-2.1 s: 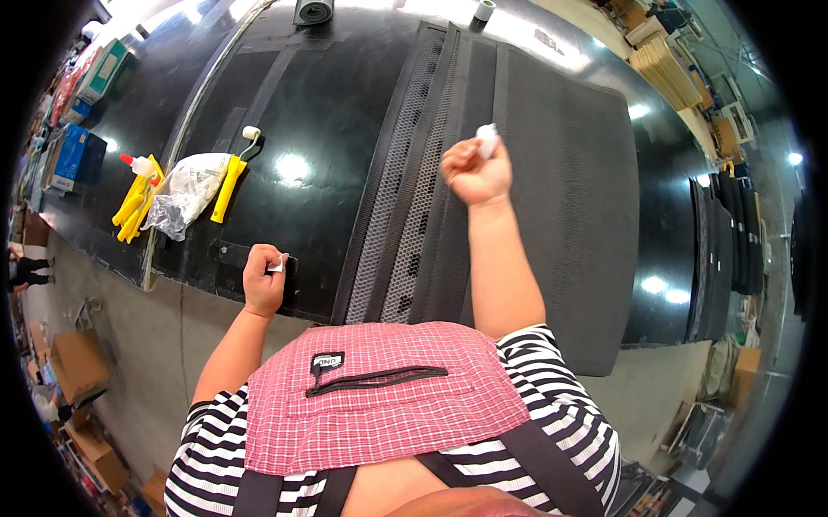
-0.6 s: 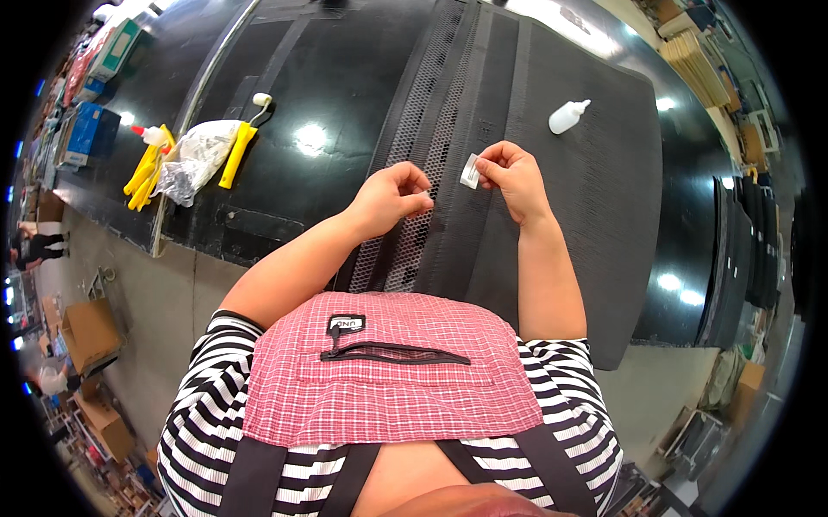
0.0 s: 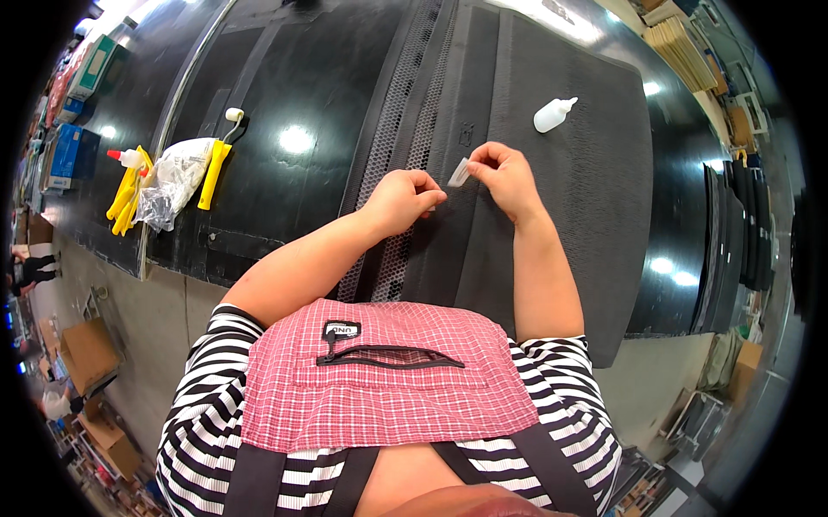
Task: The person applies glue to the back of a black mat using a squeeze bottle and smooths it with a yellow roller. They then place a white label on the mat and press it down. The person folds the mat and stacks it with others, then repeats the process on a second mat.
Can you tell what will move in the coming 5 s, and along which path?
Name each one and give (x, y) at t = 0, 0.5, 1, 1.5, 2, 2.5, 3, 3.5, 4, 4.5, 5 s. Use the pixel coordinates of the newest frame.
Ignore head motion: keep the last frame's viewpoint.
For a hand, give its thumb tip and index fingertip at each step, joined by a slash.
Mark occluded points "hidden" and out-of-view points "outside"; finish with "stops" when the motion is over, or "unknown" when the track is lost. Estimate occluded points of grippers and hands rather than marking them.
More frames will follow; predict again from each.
white squeeze glue bottle: (552, 115) (552, 115) (552, 115) (552, 115) (552, 115) (552, 115) (552, 115) (567, 116) (562, 141) (555, 134) (554, 126)
small white label: (459, 172) (466, 137) stops
small white label: hidden hidden hidden hidden hidden (442, 193) (447, 182) (416, 208) stops
left hand: (443, 197)/(437, 200) (434, 198)/(434, 192) (446, 158)/(464, 148) (450, 156)/(464, 148) (437, 149)/(432, 141) (448, 164)/(445, 162) (439, 186)/(442, 178) (401, 202)/(410, 199) stops
right hand: (469, 164)/(470, 164) (472, 129)/(476, 129) (472, 126)/(476, 128) (469, 125)/(480, 119) (478, 161)/(480, 164) (455, 185)/(460, 181) (512, 157)/(514, 152) (556, 119)/(568, 117) (561, 134)/(562, 136) (542, 126)/(543, 129) (543, 117)/(540, 120)

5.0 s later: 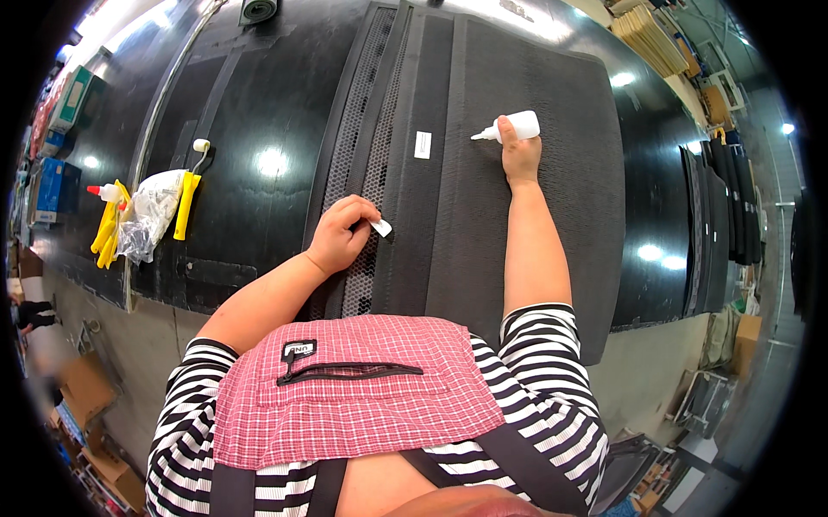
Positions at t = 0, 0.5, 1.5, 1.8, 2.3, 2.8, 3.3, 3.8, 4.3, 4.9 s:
white squeeze glue bottle: (514, 127) (513, 134) (524, 136) (523, 137) (525, 144) (521, 144) (517, 134) (518, 136) (520, 138) (545, 124)
right hand: (502, 119)/(501, 122) (502, 127)/(500, 128) (516, 125)/(513, 129) (514, 127)/(511, 130) (514, 136)/(510, 136) (509, 137)/(506, 139) (508, 123)/(504, 128) (509, 127)/(504, 130) (509, 130)/(505, 132) (549, 130)/(536, 123)

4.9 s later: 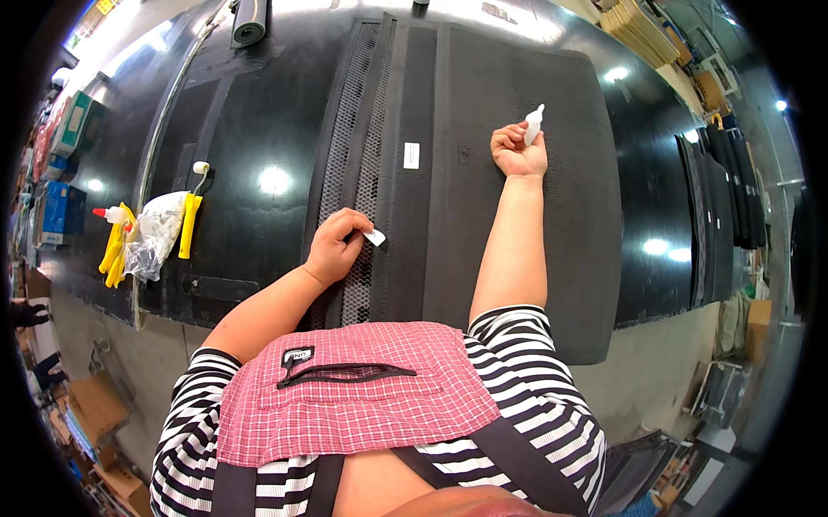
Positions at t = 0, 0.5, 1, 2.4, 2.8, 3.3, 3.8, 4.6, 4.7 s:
small white label: (375, 237) (396, 221) (433, 229) (466, 156) stops
yellow-handled roller: (190, 216) (190, 216) (190, 216) (190, 216) (190, 216) (190, 216) (190, 216) (438, 210) (440, 211)
left hand: (360, 234)/(366, 231) (384, 218)/(391, 223) (420, 217)/(433, 217) unknown
right hand: (539, 131)/(523, 125) (557, 138)/(527, 124) (438, 217)/(442, 214) (471, 150)/(474, 152) (469, 150)/(474, 153) (469, 154)/(471, 148) (497, 198)/(499, 199) (427, 238)/(429, 219) (428, 237)/(432, 214)

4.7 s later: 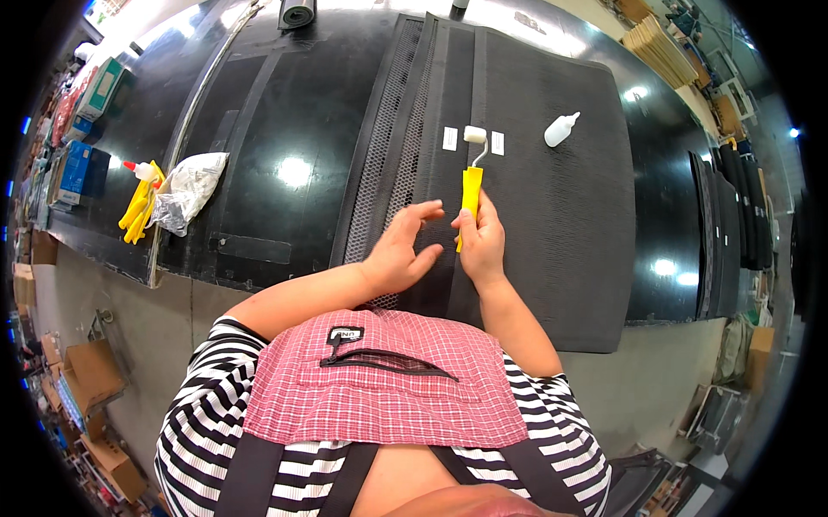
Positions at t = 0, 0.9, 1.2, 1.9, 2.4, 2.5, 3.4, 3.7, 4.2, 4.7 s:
yellow-handled roller: (471, 191) (459, 169) (466, 154) (493, 191) (507, 182) (509, 175) (502, 190) (502, 194) (513, 181) (504, 169)
left hand: (436, 251)/(438, 210) (424, 257)/(432, 233) (423, 254)/(431, 234) (422, 249)/(428, 235) stops
right hand: (460, 212)/(464, 193) (458, 178)/(462, 155) (465, 169)/(466, 145) (489, 213)/(491, 184) (506, 195)/(507, 173) (508, 187)/(507, 165) (503, 208)/(504, 185) (503, 212)/(504, 189) (511, 200)/(511, 179) (504, 181)/(505, 161)

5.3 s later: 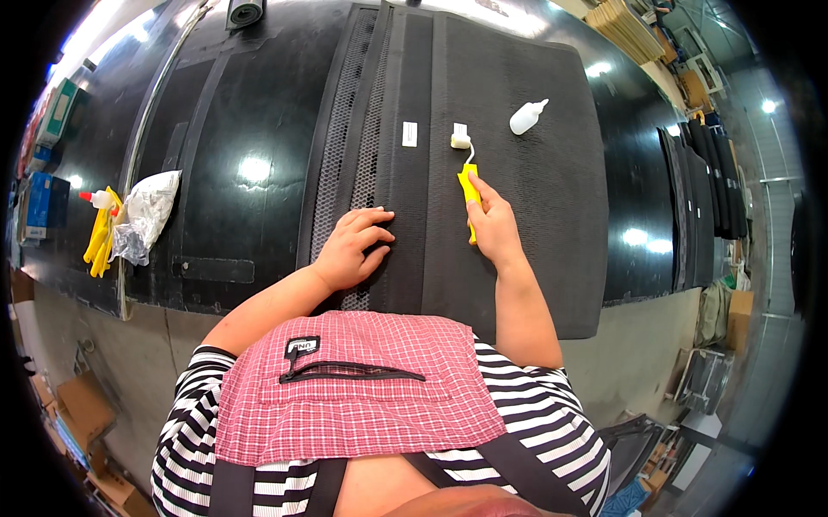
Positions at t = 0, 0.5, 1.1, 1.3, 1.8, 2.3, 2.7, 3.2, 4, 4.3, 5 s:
white squeeze glue bottle: (527, 118) (527, 118) (527, 118) (527, 118) (527, 118) (527, 118) (527, 118) (525, 101) (216, 203) stops
yellow-handled roller: (470, 189) (472, 191) (445, 180) (346, 210) (238, 242) (188, 227) (185, 242) stops
left hand: (384, 249)/(389, 239) (385, 249)/(390, 239) (388, 245)/(393, 237) (383, 226)/(390, 213) (264, 247)/(259, 238) (205, 239)/(191, 224) (314, 257)/(307, 230) (319, 265)/(316, 244) (338, 260)/(330, 240) (339, 260)/(331, 232) (332, 225)/(308, 207)
right hand: (470, 202)/(470, 180) (473, 205)/(472, 180) (456, 200)/(453, 165) (373, 222)/(362, 194) (281, 283)/(275, 237) (390, 288)/(395, 265) (513, 212)/(525, 197) (501, 104)/(516, 107) (235, 214)/(236, 171) (437, 200)/(454, 177) (591, 283)/(597, 277)

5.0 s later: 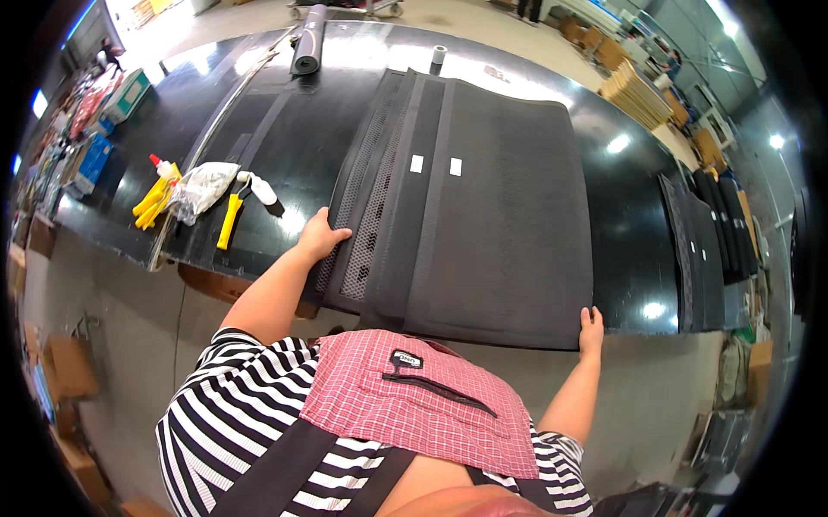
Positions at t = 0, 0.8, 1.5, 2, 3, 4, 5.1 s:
stack of black welcome mats: (461, 200) (466, 200) (507, 234) (547, 219) (573, 236) (618, 245) (617, 236)
left hand: (348, 232)/(332, 218) (360, 230)/(337, 213) (401, 221)/(388, 199) (459, 184)/(455, 164) (459, 265)/(472, 240) (451, 264)/(466, 239) (452, 264)/(467, 240)
right hand: (583, 310)/(592, 308) (577, 299)/(585, 302) (580, 362)/(585, 363) (568, 335)/(593, 328) (685, 256)/(672, 249) (758, 295)/(755, 284) (755, 288)/(752, 278)

